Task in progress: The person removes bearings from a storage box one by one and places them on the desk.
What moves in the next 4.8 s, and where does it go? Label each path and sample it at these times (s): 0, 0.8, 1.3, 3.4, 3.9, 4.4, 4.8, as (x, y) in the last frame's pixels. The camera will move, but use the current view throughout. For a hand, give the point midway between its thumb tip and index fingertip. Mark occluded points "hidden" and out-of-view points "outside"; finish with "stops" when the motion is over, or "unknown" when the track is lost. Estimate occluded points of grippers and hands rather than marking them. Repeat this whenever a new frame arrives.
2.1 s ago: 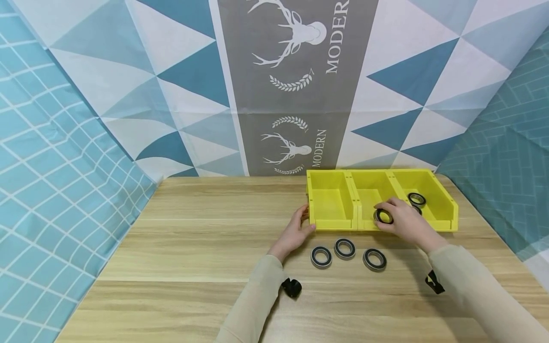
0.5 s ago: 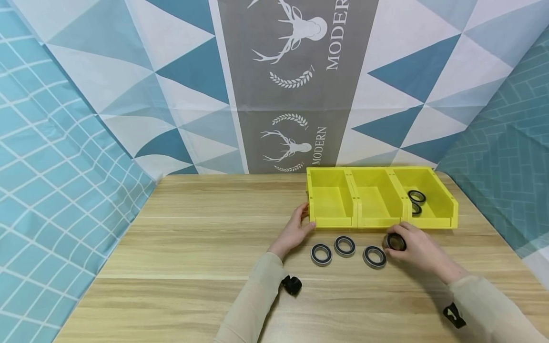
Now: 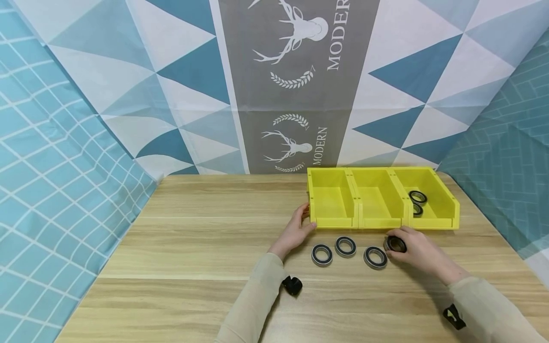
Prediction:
right hand: (385, 247) (388, 243) (420, 217) unknown

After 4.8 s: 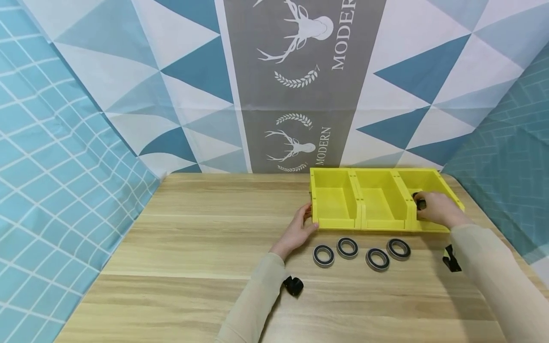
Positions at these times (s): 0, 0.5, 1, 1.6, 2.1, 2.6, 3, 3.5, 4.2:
black and silver ring bearing: (421, 205) (428, 206) (430, 216) (431, 231) (431, 245) (427, 254) (427, 257) stops
right hand: (413, 207) (418, 208) (420, 216) (419, 237) (420, 251) (417, 261) (416, 264) (417, 256) (431, 203)

